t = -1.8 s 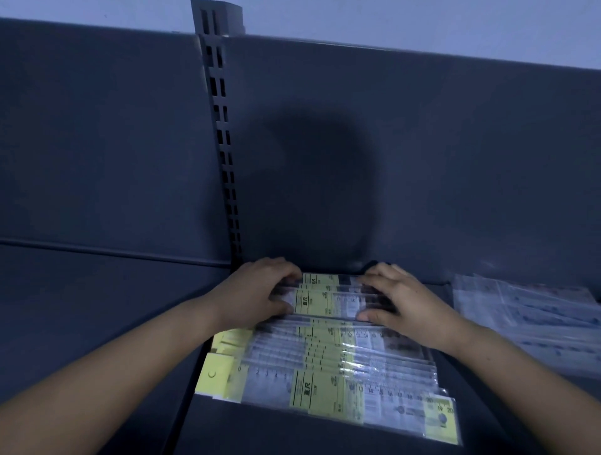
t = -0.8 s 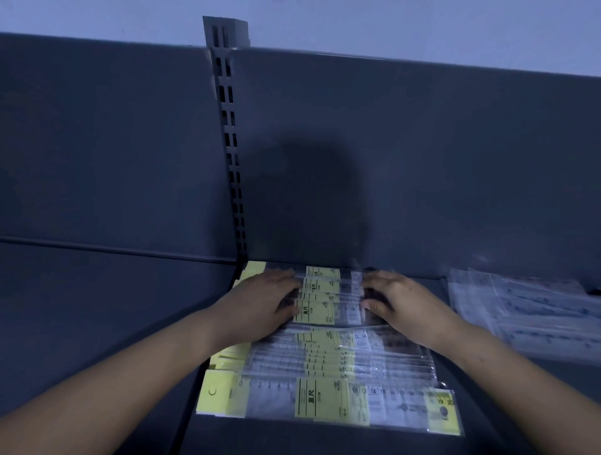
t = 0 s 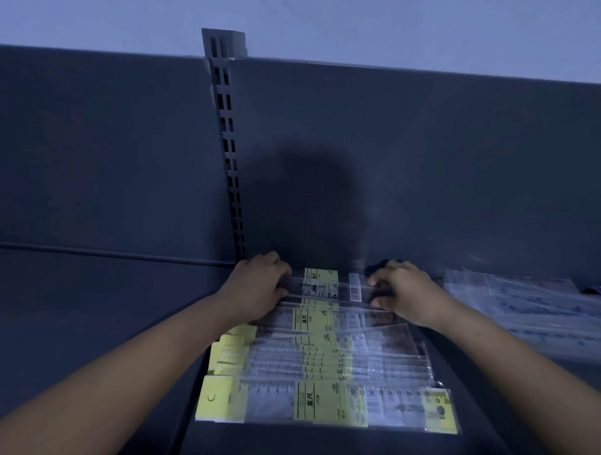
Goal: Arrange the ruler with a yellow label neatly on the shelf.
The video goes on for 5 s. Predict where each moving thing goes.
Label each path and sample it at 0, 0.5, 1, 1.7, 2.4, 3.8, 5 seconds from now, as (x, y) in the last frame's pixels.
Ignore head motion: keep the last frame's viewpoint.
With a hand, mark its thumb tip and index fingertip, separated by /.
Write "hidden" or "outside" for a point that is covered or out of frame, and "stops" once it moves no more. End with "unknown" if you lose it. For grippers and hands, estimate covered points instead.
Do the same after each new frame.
stack of packaged clear rulers with yellow labels: (321, 349) (321, 361) (321, 364) (322, 367) (327, 326) (321, 281) (325, 290)
left hand: (290, 285)/(294, 269) (289, 266)/(300, 264) (300, 366)/(309, 288) (300, 373)/(308, 332) (299, 337)/(306, 307) (300, 284)/(313, 253) (286, 283)/(307, 273)
right hand: (369, 299)/(366, 281) (381, 280)/(373, 277) (357, 363)/(347, 298) (357, 379)/(348, 306) (366, 343)/(375, 308) (352, 293)/(338, 263) (388, 341)/(362, 315)

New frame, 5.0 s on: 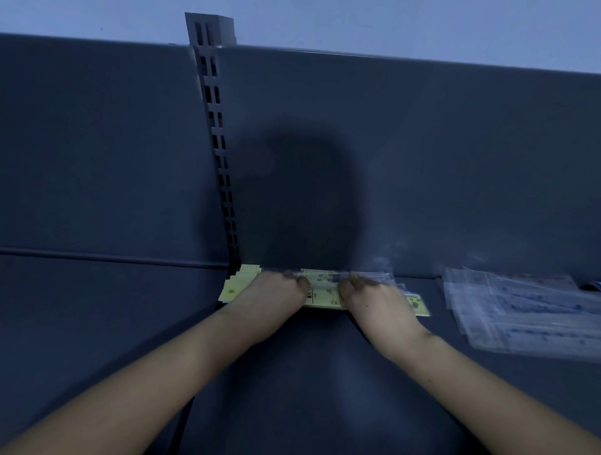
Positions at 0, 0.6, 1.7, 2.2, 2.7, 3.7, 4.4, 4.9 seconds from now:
stack of packaged clear rulers with yellow labels: (322, 291) (318, 297) (318, 313) (318, 326) (322, 325) stops
left hand: (282, 286)/(303, 274) (251, 328)/(270, 294) (305, 354)/(292, 285) (296, 367)/(294, 299) (266, 310)/(258, 275) (273, 303)/(268, 270) (263, 292)/(254, 261) (262, 288)/(256, 280)
right hand: (388, 343)/(361, 317) (378, 320)/(350, 278) (343, 366)/(342, 292) (343, 392)/(344, 309) (370, 322)/(388, 280) (367, 308)/(382, 270) (383, 299)/(382, 267) (378, 300)/(394, 278)

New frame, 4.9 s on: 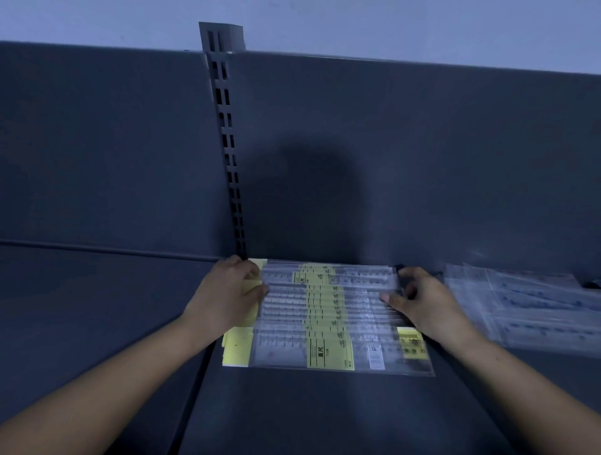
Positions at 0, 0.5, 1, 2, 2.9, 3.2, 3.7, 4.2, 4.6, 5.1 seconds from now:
stack of packaged clear rulers with yellow labels: (326, 316) (326, 317) (326, 316) (326, 317) (324, 319) (324, 321) (325, 326) (329, 327) stops
left hand: (267, 281)/(262, 273) (264, 281)/(261, 286) (257, 279)/(256, 286) (277, 297)/(275, 297) (288, 301)/(291, 256) (295, 298)/(292, 255) (301, 297)/(289, 257) (299, 287)/(282, 257) (269, 274)/(272, 261) (277, 281)/(277, 259)
right hand: (379, 294)/(395, 273) (397, 285)/(399, 276) (390, 288)/(390, 288) (382, 292)/(377, 279) (365, 303)/(369, 263) (364, 304)/(362, 263) (353, 300)/(377, 267) (353, 300)/(375, 265) (385, 280)/(390, 260) (372, 297)/(389, 274)

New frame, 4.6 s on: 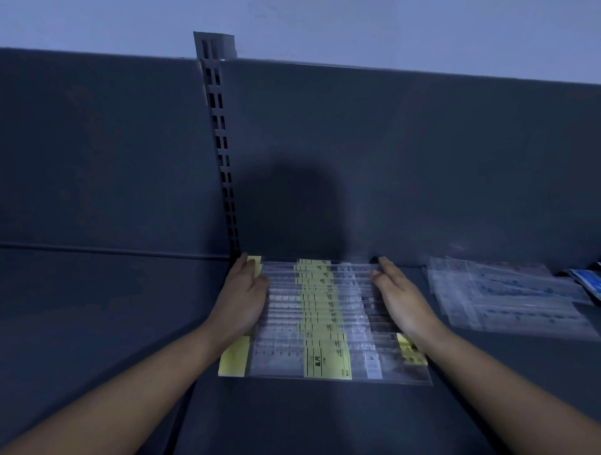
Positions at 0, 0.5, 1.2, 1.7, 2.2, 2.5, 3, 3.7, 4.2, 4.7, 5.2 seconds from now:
left hand: (262, 269)/(265, 257) (270, 276)/(270, 255) (296, 294)/(289, 285) (297, 295)/(291, 280) (300, 293)/(292, 265) (297, 295)/(292, 256) (296, 292)/(290, 259) (278, 282)/(268, 252) (258, 272)/(256, 255) (254, 275)/(255, 257) (242, 272)/(250, 265)
right hand: (372, 272)/(377, 254) (360, 288)/(377, 267) (368, 290)/(375, 267) (368, 293)/(375, 280) (365, 291)/(377, 262) (368, 278)/(372, 262) (356, 297)/(364, 264) (359, 288)/(376, 261) (389, 287)/(392, 267) (388, 278)/(385, 258) (398, 289)/(384, 273)

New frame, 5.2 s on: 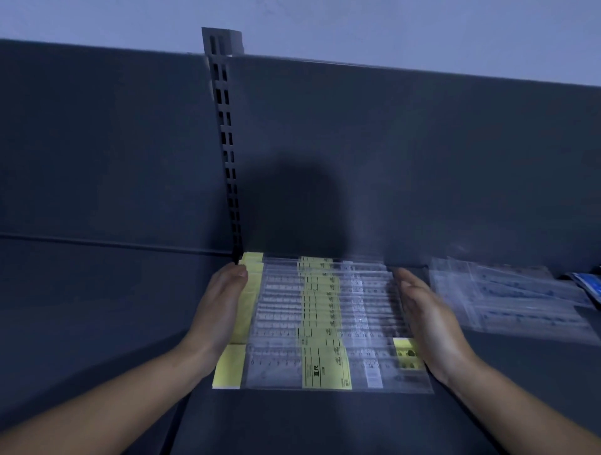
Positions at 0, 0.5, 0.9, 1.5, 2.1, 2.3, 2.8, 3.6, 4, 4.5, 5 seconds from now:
left hand: (245, 268)/(252, 261) (227, 268)/(248, 263) (227, 273)/(249, 270) (247, 252)/(254, 245) (247, 242)/(245, 238) (247, 239)/(246, 235) (254, 241)/(262, 242) (287, 289)/(279, 247) (298, 283)/(280, 249) (314, 294)/(295, 252) (320, 290)/(303, 265)
right hand: (400, 288)/(386, 272) (397, 297)/(391, 270) (399, 298)/(389, 276) (389, 286)/(391, 261) (377, 284)/(383, 262) (376, 287)/(377, 261) (364, 289)/(371, 262) (371, 294)/(380, 261) (362, 295)/(362, 255) (368, 297)/(349, 261) (372, 294)/(345, 265)

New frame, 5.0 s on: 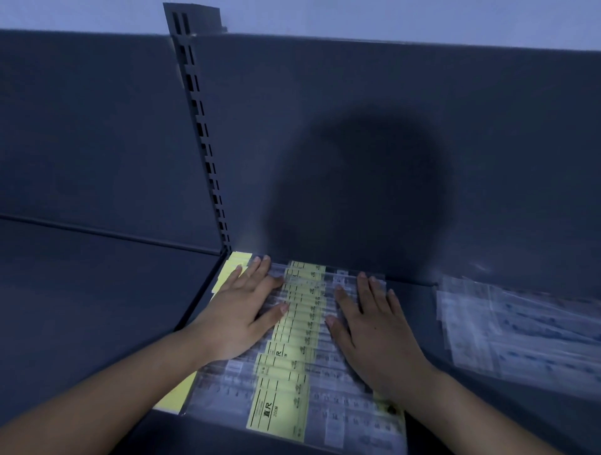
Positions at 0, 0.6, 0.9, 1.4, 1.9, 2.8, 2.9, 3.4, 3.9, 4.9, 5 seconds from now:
single packaged clear ruler with yellow label: hidden hidden (301, 280) (304, 283) (306, 285) (301, 252) (299, 257) (284, 366) (273, 401) (277, 403) (279, 400)
left hand: (290, 305)/(289, 270) (282, 300)/(289, 274) (279, 280)/(286, 272) (273, 268)/(274, 256) (274, 270)/(266, 267) (254, 238)/(259, 243) (248, 243)/(258, 241) (212, 350)/(233, 340) (201, 392)/(222, 369) (278, 350)/(272, 283) (281, 346)/(273, 281)
right hand: (345, 318)/(335, 275) (334, 315)/(329, 281) (321, 300)/(328, 289) (361, 297)/(379, 287) (369, 295)/(378, 294) (382, 270)/(385, 269) (387, 280)/(386, 282) (385, 386)/(400, 400) (386, 429)/(398, 441) (310, 353)/(340, 297) (311, 349)/(341, 296)

